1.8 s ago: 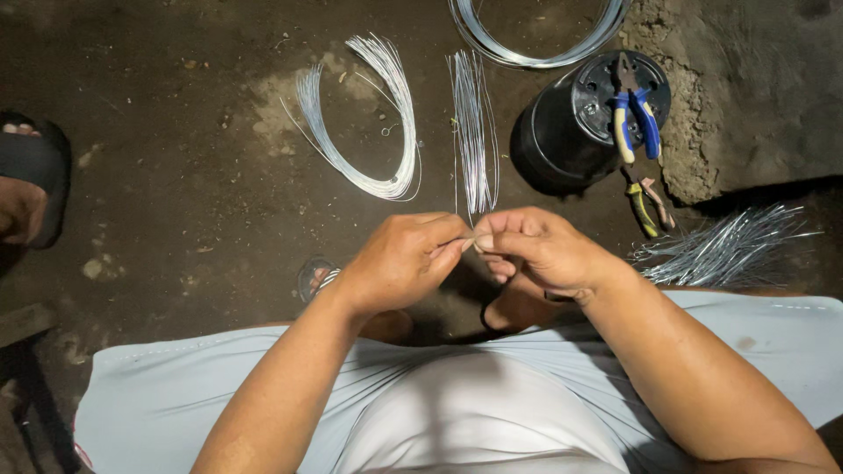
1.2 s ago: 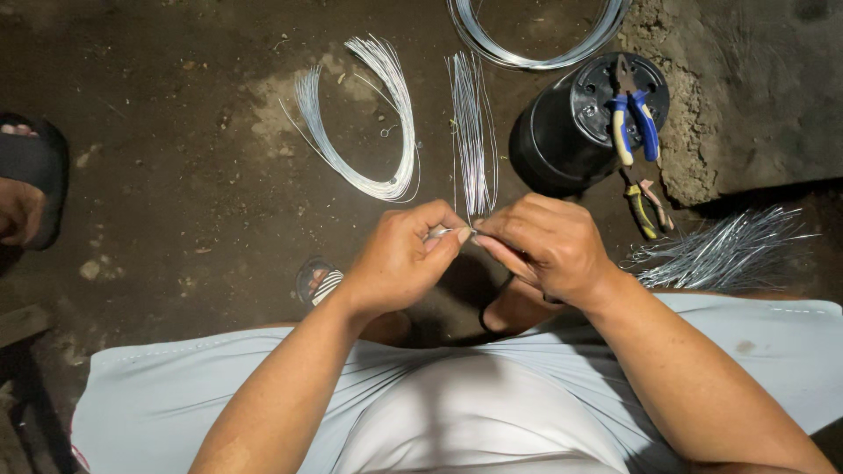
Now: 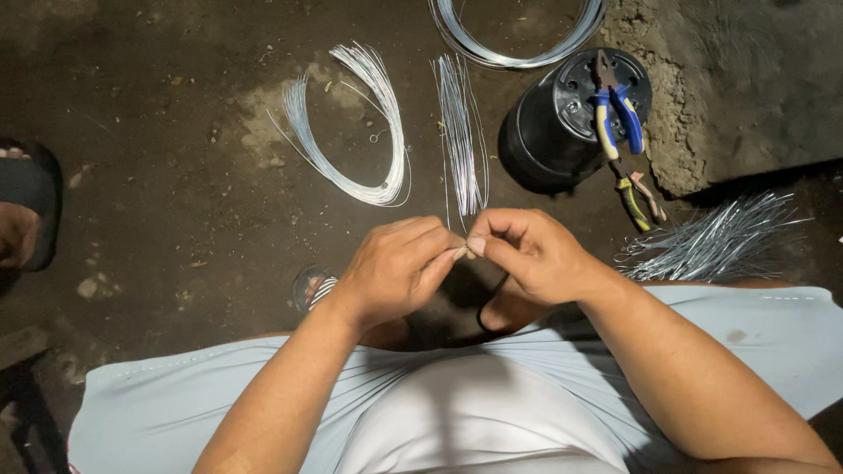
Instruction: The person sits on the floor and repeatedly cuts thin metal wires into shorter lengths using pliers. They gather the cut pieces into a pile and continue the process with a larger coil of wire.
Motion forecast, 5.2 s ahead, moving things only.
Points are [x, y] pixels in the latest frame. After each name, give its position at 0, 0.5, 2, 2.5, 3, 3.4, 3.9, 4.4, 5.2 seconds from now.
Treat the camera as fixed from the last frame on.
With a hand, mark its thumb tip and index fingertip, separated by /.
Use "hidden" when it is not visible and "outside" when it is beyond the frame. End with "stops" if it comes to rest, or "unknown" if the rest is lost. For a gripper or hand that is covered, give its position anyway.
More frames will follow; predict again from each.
twisted bunch of thin wires: [466, 248] [458, 259] [540, 113] [500, 90] [472, 89] [474, 96] [473, 96] [466, 86] [470, 88]
blue and cream handled pliers: [613, 101] [613, 101] [607, 106] [546, 136] [443, 223] [440, 224] [440, 226] [438, 228] [448, 233]
left hand: [457, 259]/[452, 250] [444, 261]/[443, 262] [421, 211]/[418, 199] [387, 201]/[386, 189] [385, 202]/[383, 190] [391, 205]/[389, 193] [387, 205]/[387, 199] [387, 199]/[392, 202] [390, 201]/[401, 208]
right hand: [477, 246]/[476, 256] [475, 264]/[493, 260] [590, 143]/[633, 106] [540, 164]/[558, 165] [441, 244]/[453, 249] [439, 246]/[449, 244] [440, 246]/[443, 235] [437, 252]/[435, 233] [446, 249]/[442, 231]

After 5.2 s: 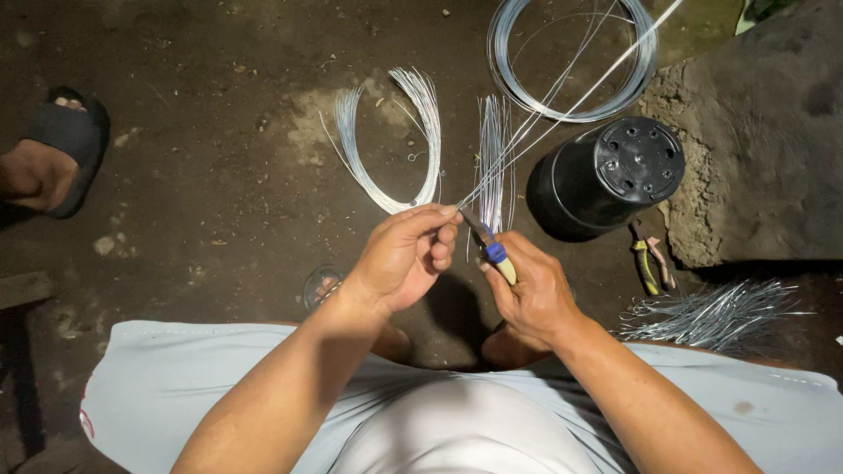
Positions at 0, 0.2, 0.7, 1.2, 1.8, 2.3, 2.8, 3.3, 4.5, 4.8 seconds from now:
twisted bunch of thin wires: [543, 121] [536, 118] [517, 110] [517, 135] [529, 149] [535, 144] [537, 135] [543, 121] [608, 148] [611, 178]
blue and cream handled pliers: [494, 250] [498, 242] [493, 242] [495, 244] [492, 245] [490, 245] [492, 243] [585, 168] [660, 156] [660, 156]
left hand: [443, 210]/[451, 219] [453, 212]/[450, 204] [451, 216]/[449, 198] [450, 216]/[452, 203] [448, 206]/[455, 211] [447, 206]/[456, 214] [442, 208]/[452, 214] [452, 210]/[465, 208] [497, 240]/[503, 243] [526, 258]/[537, 243]
right hand: [486, 266]/[485, 248] [489, 258]/[490, 246] [486, 262]/[489, 255] [484, 264]/[484, 250] [485, 263]/[486, 249] [484, 261]/[488, 255] [487, 259]/[491, 253] [573, 188]/[588, 183] [518, 217]/[511, 220] [571, 222]/[555, 213]

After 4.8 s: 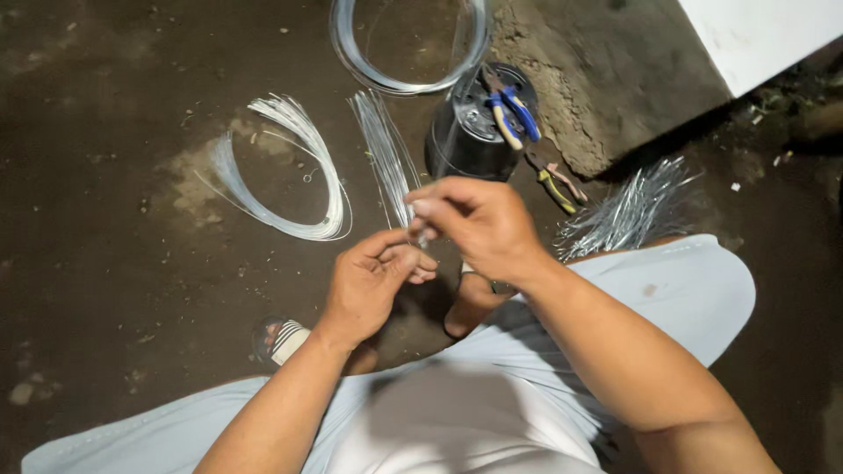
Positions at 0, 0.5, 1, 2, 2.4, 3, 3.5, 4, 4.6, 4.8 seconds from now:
long thin silver wire: hidden hidden hidden [312, 280] [326, 193] [444, 233] [423, 282] [412, 347] [373, 235] [374, 232]
left hand: [410, 250]/[420, 231] [311, 216]/[306, 212] [341, 279]/[340, 239] [331, 275]/[333, 275] [346, 194]/[343, 185] [337, 250]/[337, 219] [193, 209]/[207, 184] [245, 215]/[262, 195] [360, 255]/[360, 238] [359, 256]/[358, 235]
right hand: [429, 203]/[416, 200] [605, 212]/[606, 200] [676, 255]/[681, 242] [469, 259]/[469, 232] [441, 242]/[440, 224] [449, 153]/[434, 135] [429, 198]/[420, 183] [383, 293]/[375, 293] [387, 227]/[392, 198] [385, 229]/[390, 207]

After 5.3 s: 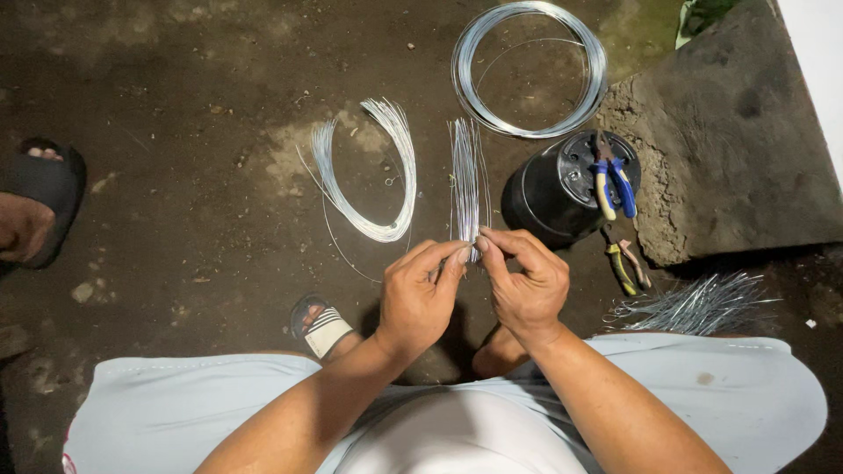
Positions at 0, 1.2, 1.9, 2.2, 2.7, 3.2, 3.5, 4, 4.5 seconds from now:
long thin silver wire: [474, 244] [410, 259] [416, 259] [423, 245] [451, 231] [441, 241] [439, 241] [455, 246] [457, 249]
left hand: [463, 254]/[466, 243] [327, 182]/[340, 186] [236, 191]/[260, 208] [277, 190]/[288, 194] [470, 263]/[462, 244] [465, 262]/[467, 262] [460, 259]/[463, 259] [465, 266]/[458, 269] [462, 267]/[456, 272]
right hand: [482, 239]/[485, 229] [457, 279]/[463, 271] [522, 279]/[530, 271] [520, 273]/[521, 270] [488, 260]/[486, 262] [478, 271]/[473, 275] [482, 268]/[475, 272] [474, 278]/[475, 282] [490, 272]/[479, 273]

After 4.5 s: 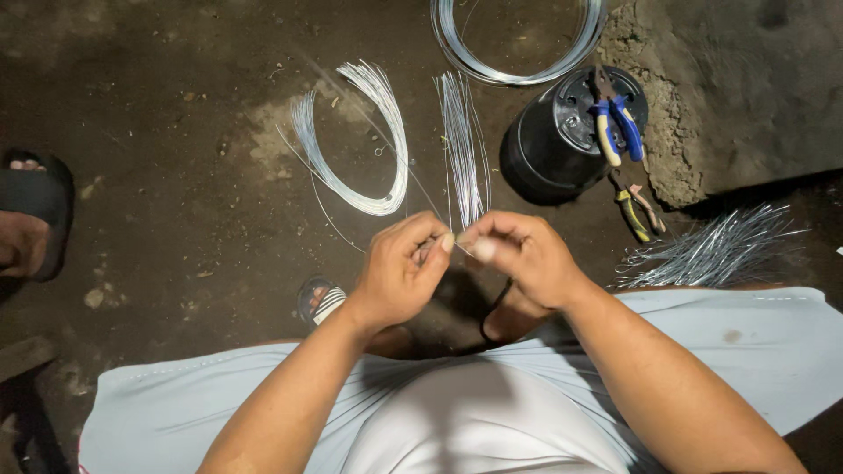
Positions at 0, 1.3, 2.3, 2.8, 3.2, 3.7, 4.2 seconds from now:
long thin silver wire: [441, 224] [449, 229] [461, 235] [558, 221] [546, 189] [366, 119] [371, 108]
left hand: [447, 243]/[443, 248] [459, 260]/[451, 260] [448, 242]/[455, 222] [456, 261]/[462, 252] [446, 259]/[455, 256] [369, 200]/[390, 205] [376, 201]/[396, 203]
right hand: [479, 244]/[468, 246] [474, 257]/[470, 265] [478, 248]/[485, 240] [643, 147]/[665, 197] [663, 78]/[660, 115] [458, 255]/[466, 245] [463, 241]/[468, 238]

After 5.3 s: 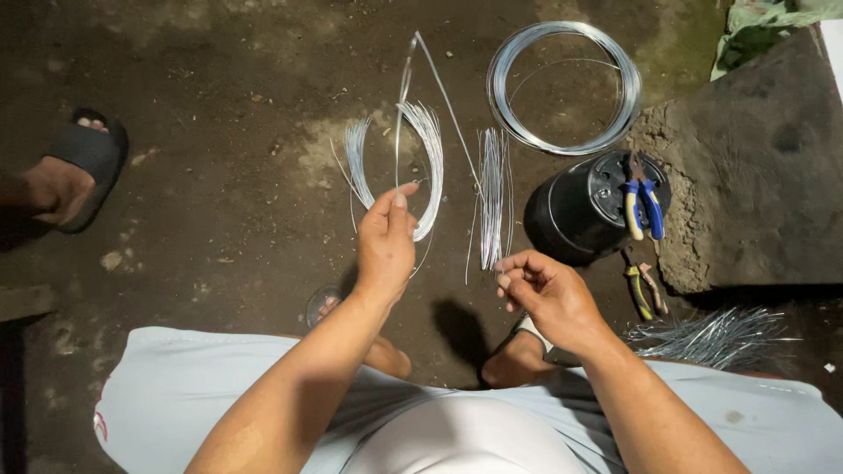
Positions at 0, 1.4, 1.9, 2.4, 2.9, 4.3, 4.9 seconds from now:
long thin silver wire: [400, 118] [456, 162] [492, 168] [542, 207] [511, 215] [492, 243] [492, 246]
short straight silver wire: [457, 132] [461, 206] [476, 201] [541, 212] [511, 218] [492, 243] [492, 246]
left hand: [402, 198]/[417, 189] [449, 221]/[464, 210] [456, 242]/[472, 247] [475, 269]/[488, 281] [476, 246]/[476, 239] [487, 248]/[489, 238] [488, 249]/[490, 238]
right hand: [508, 280]/[499, 271] [449, 281]/[444, 285] [523, 228]/[511, 225] [597, 173]/[585, 177] [550, 195]/[551, 205] [537, 224]/[518, 232] [536, 233]/[521, 239]

